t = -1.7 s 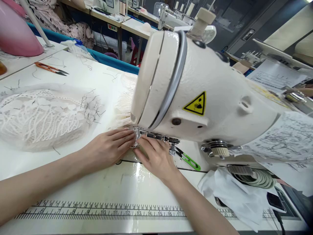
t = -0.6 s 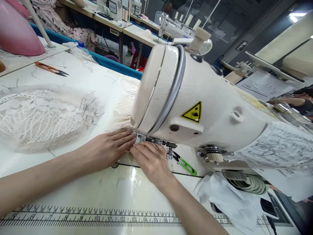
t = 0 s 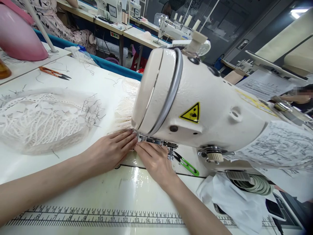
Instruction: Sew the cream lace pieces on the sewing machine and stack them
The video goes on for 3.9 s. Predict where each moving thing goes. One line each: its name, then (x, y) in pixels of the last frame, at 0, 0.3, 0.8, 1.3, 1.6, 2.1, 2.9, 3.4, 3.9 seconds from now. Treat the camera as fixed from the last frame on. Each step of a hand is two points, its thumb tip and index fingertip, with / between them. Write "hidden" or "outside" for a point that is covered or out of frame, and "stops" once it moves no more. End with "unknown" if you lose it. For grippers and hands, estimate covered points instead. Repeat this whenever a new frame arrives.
cream lace piece: (46, 121) (46, 121) (46, 121) (46, 121) (46, 121) (46, 121) (46, 121) (46, 121) (10, 120)
left hand: (128, 150)/(138, 143) (129, 149)/(137, 141) (130, 150)/(137, 142) (130, 150)/(139, 140) (124, 152)/(140, 146) (128, 150)/(136, 143) (130, 148)/(135, 137) (72, 118)/(75, 110) (34, 116)/(54, 111)
right hand: (143, 148)/(136, 148) (145, 147)/(137, 146) (146, 144)/(138, 143) (143, 144)/(139, 139) (143, 150)/(141, 144) (137, 153)/(138, 144) (145, 146)/(147, 141) (148, 144)/(148, 143) (148, 143)/(147, 141)

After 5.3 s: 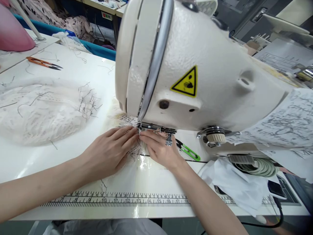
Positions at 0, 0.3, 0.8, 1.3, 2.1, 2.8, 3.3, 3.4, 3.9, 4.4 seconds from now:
cream lace piece: (126, 138) (127, 138) (127, 136) (126, 136) (124, 135) (126, 140) (126, 139) (126, 138) (127, 135) (124, 132)
right hand: (149, 140)/(139, 137) (143, 139)/(136, 135) (146, 139)/(137, 135) (148, 139)/(139, 134) (142, 143)/(138, 145) (145, 141)/(137, 143) (145, 141)/(139, 141) (145, 140)/(140, 141) (145, 139)/(140, 140) (141, 140)/(133, 142)

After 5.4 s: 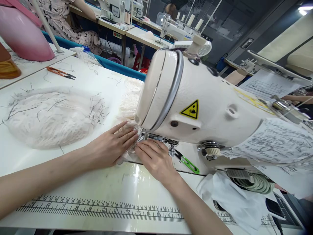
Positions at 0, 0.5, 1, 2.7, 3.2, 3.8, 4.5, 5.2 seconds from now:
left hand: (126, 151)/(138, 138) (129, 150)/(138, 138) (129, 151)/(138, 138) (127, 153)/(124, 158) (130, 153)/(122, 158) (127, 155)/(140, 141) (124, 150)/(139, 138) (131, 151)/(139, 137)
right hand: (142, 149)/(136, 151) (147, 148)/(139, 148) (148, 147)/(142, 146) (137, 154)/(135, 156) (136, 156)/(131, 163) (134, 157)/(131, 159) (135, 157)/(131, 160) (145, 151)/(138, 154)

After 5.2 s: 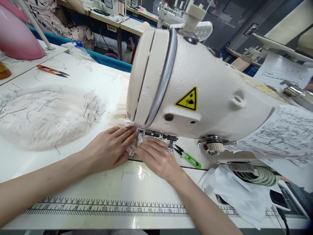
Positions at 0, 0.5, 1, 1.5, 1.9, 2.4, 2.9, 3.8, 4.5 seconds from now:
cream lace piece: (127, 134) (127, 132) (125, 130) (124, 127) (124, 125) stops
left hand: (129, 148)/(138, 134) (133, 150)/(139, 136) (130, 148)/(136, 145) (129, 143)/(135, 141) (128, 142)/(137, 138) (127, 142)/(137, 136) (127, 142)/(138, 135) stops
right hand: (143, 148)/(137, 151) (148, 144)/(143, 146) (141, 148)/(136, 150) (143, 144)/(136, 146) (144, 142)/(137, 143) (144, 139)/(140, 139) (146, 138)/(142, 135) (144, 143)/(141, 136) (143, 144)/(141, 136)

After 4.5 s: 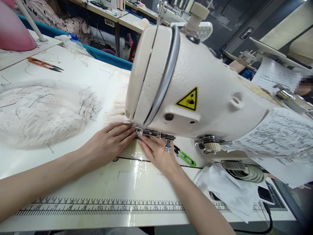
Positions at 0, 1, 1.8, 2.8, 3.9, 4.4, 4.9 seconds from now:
cream lace piece: (121, 121) (120, 117) (120, 117) (121, 118) (126, 114) stops
left hand: (122, 141)/(137, 134) (124, 139)/(135, 134) (124, 140)/(136, 132) (126, 139)/(134, 131) (118, 105)/(126, 101) (52, 117)/(57, 121) (44, 118)/(50, 121)
right hand: (140, 142)/(138, 135) (138, 144)/(137, 136) (139, 143)/(137, 136) (141, 141)/(141, 135) (149, 135)/(149, 131) (149, 135)/(148, 130) (149, 135)/(147, 129)

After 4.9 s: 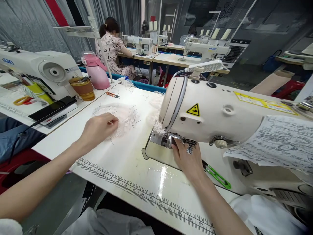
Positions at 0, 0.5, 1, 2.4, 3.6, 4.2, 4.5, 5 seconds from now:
cream lace piece: (115, 119) (131, 143) (150, 170) hidden (152, 156) (152, 156) (152, 155) (150, 148)
right hand: (174, 144)/(173, 139) (174, 145)/(172, 138) (174, 144)/(175, 142) (171, 146)/(171, 146) (172, 150)/(166, 143) (173, 150)/(166, 142) (172, 149)/(167, 143) (174, 155)/(165, 160)

